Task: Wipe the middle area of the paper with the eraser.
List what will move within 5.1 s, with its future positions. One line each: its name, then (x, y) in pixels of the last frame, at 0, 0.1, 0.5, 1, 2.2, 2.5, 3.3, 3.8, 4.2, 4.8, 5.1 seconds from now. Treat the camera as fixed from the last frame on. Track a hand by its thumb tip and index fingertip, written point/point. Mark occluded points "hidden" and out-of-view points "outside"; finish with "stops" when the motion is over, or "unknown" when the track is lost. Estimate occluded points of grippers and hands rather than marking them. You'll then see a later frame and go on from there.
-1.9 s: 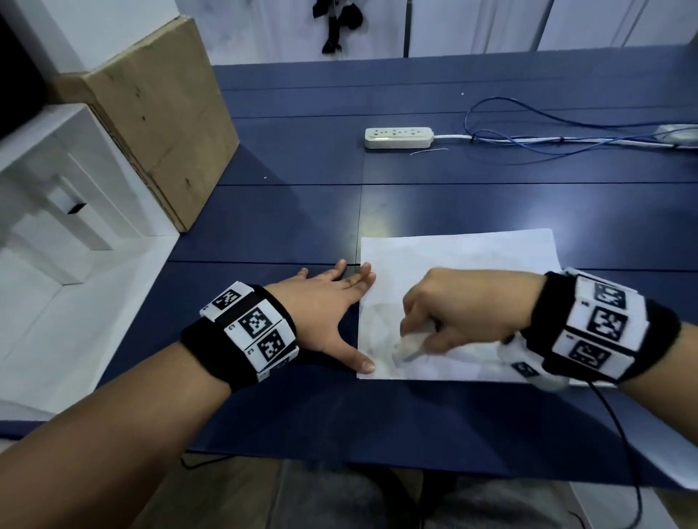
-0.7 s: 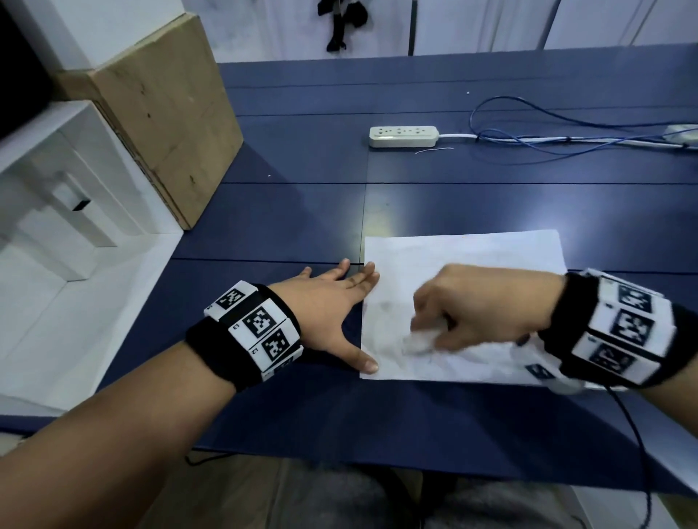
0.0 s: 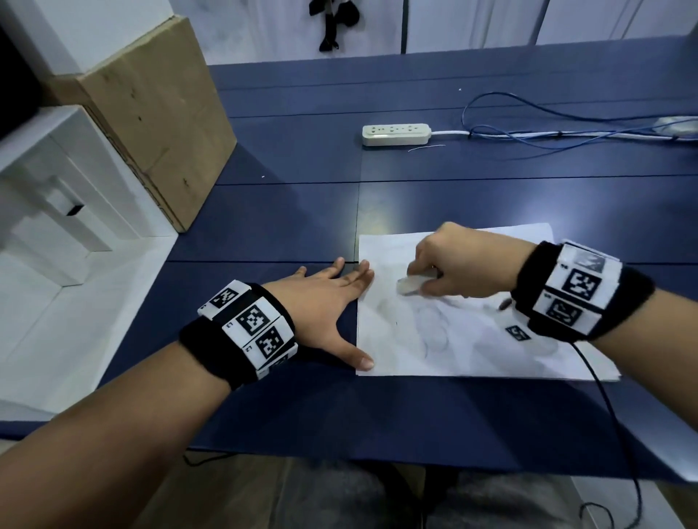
white eraser: (412, 285) (413, 295) (418, 284) (416, 298) (422, 291) (436, 349) (433, 321) (438, 332) (440, 332) (431, 315) (440, 336)
left hand: (371, 367)/(370, 271) (370, 367)/(370, 271) (370, 368)/(369, 271) (370, 368)/(371, 271) (370, 369)/(371, 272) (370, 368)/(371, 272) (370, 368)/(370, 271) (370, 367)/(371, 271) (370, 368)/(382, 276) (370, 369)/(384, 276) (382, 354)/(384, 276)
right hand: (412, 290)/(426, 286) (418, 300)/(434, 294) (417, 286)/(443, 285) (421, 300)/(435, 297) (418, 297)/(442, 295) (433, 354)/(442, 343) (439, 319)/(451, 315) (443, 330)/(448, 330) (443, 332)/(459, 325) (429, 317)/(452, 316) (436, 336)/(460, 329)

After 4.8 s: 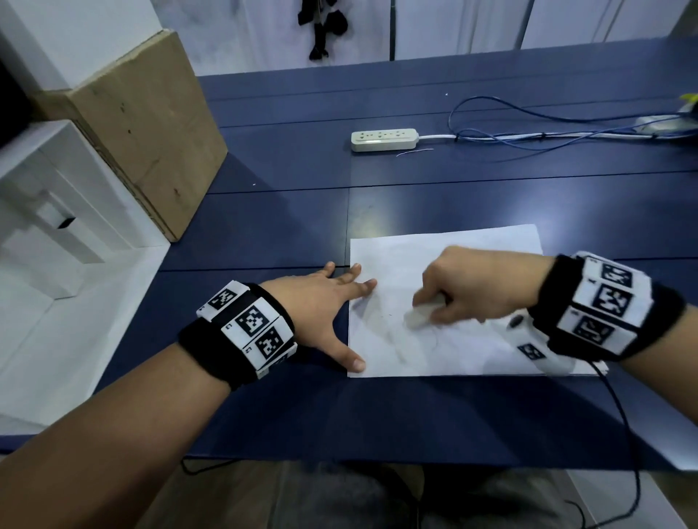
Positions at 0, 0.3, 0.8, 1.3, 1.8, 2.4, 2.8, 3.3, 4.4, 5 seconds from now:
white eraser: (421, 315) (429, 336) (432, 345) (427, 343) (425, 313) (424, 282) (428, 283) (430, 296) (442, 330) (437, 282)
left hand: (362, 371)/(374, 279) (373, 356)/(375, 278) stops
right hand: (418, 318)/(441, 316) (425, 335)/(449, 328) (439, 347)/(443, 343) (428, 345)/(445, 341) (424, 318)/(435, 317) (423, 283)/(448, 287) (429, 283)/(454, 287) (436, 298)/(457, 303) (440, 334)/(453, 328) (429, 285)/(469, 284)

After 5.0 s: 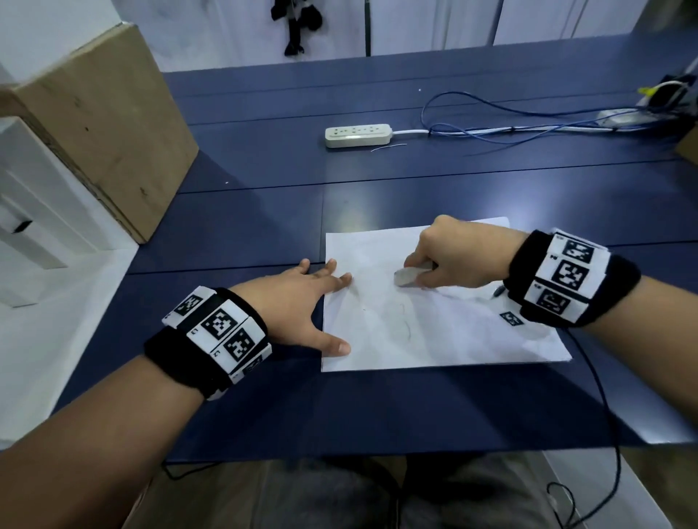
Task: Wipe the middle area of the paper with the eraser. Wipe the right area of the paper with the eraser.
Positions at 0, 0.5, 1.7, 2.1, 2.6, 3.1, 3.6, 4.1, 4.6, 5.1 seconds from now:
white eraser: (409, 276) (415, 294) (416, 270) (412, 280) (415, 278) (422, 302) (425, 343) (427, 333) (508, 250) (451, 241)
left hand: (348, 352)/(350, 274) (348, 352)/(350, 274) (348, 353)/(350, 275) (348, 353)/(350, 275) (348, 352)/(350, 274) (349, 352)/(350, 274) (352, 353)/(353, 272) (349, 353)/(353, 273) (360, 323)/(360, 268) (413, 277)/(405, 242)
right hand: (401, 278)/(439, 276) (416, 299)/(434, 297) (414, 273)/(437, 277) (404, 285)/(430, 285) (412, 278)/(431, 280) (433, 303)/(447, 304) (440, 344)/(428, 343) (426, 330)/(447, 321) (510, 260)/(497, 253) (453, 243)/(441, 229)

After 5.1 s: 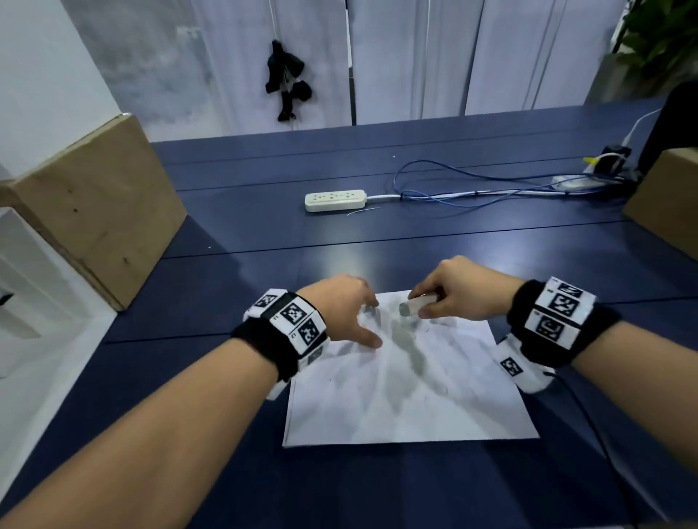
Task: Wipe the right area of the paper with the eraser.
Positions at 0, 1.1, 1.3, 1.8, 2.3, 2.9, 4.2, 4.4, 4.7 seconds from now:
white eraser: (414, 307) (400, 302) (407, 338) (406, 347) (404, 307) (409, 306) (409, 312) (407, 326) (419, 354)
left hand: (379, 343)/(373, 306) (382, 351)/(371, 314) (382, 352)/(371, 314) (374, 361)/(372, 310) stops
right hand: (416, 309)/(405, 295) (407, 308)/(408, 309) (417, 341)/(403, 339) (412, 350)/(398, 346) (405, 315)/(404, 309) (417, 310)/(405, 304) (414, 319)/(409, 315) (412, 331)/(401, 326) (424, 358)/(407, 352)

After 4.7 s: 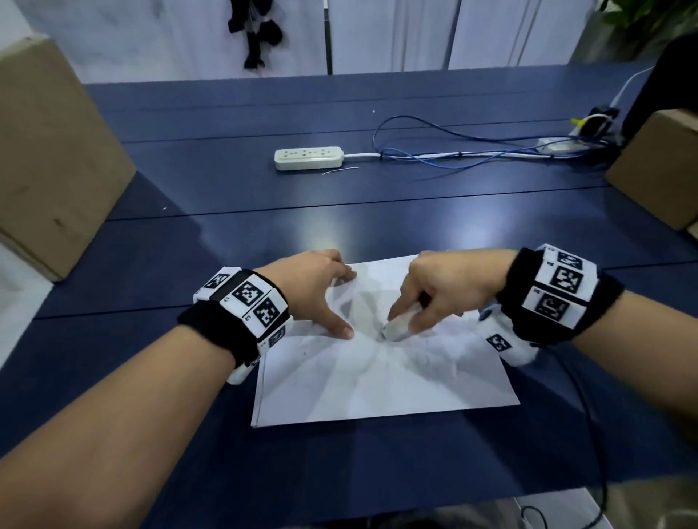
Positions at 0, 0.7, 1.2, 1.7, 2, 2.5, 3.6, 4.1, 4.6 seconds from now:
white eraser: (399, 324) (400, 264) (399, 295) (411, 322) (403, 276) (410, 312) (403, 260) (406, 262) (405, 276)
right hand: (404, 329)/(386, 323) (404, 269)/(394, 263) (410, 298)/(391, 291) (415, 324)/(396, 316) (412, 282)/(396, 276) (420, 313)/(398, 306) (408, 265)/(392, 259) (408, 265)/(397, 261) (409, 282)/(398, 276)

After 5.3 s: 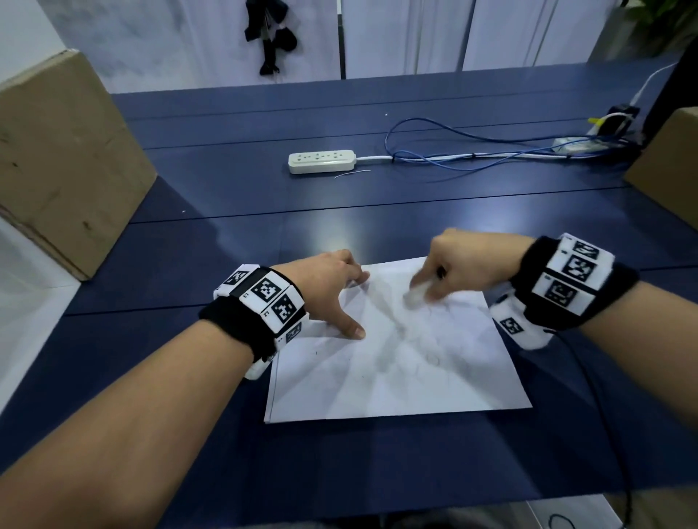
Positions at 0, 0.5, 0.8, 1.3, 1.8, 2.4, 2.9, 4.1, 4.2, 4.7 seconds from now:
white eraser: (417, 294) (418, 266) (427, 315) (425, 296) (415, 265) (421, 287) (435, 323) (425, 287) (437, 321) (433, 307)
left hand: (363, 333)/(364, 275) (373, 327)/(370, 279) (378, 322)/(365, 285) stops
right hand: (422, 295)/(409, 291) (417, 275)/(408, 267) (435, 319)/(413, 310) (429, 293)/(412, 284) (414, 273)/(408, 267) (430, 291)/(412, 283) (441, 325)/(420, 316) (434, 290)/(416, 281) (448, 322)/(423, 315) (437, 307)/(419, 299)

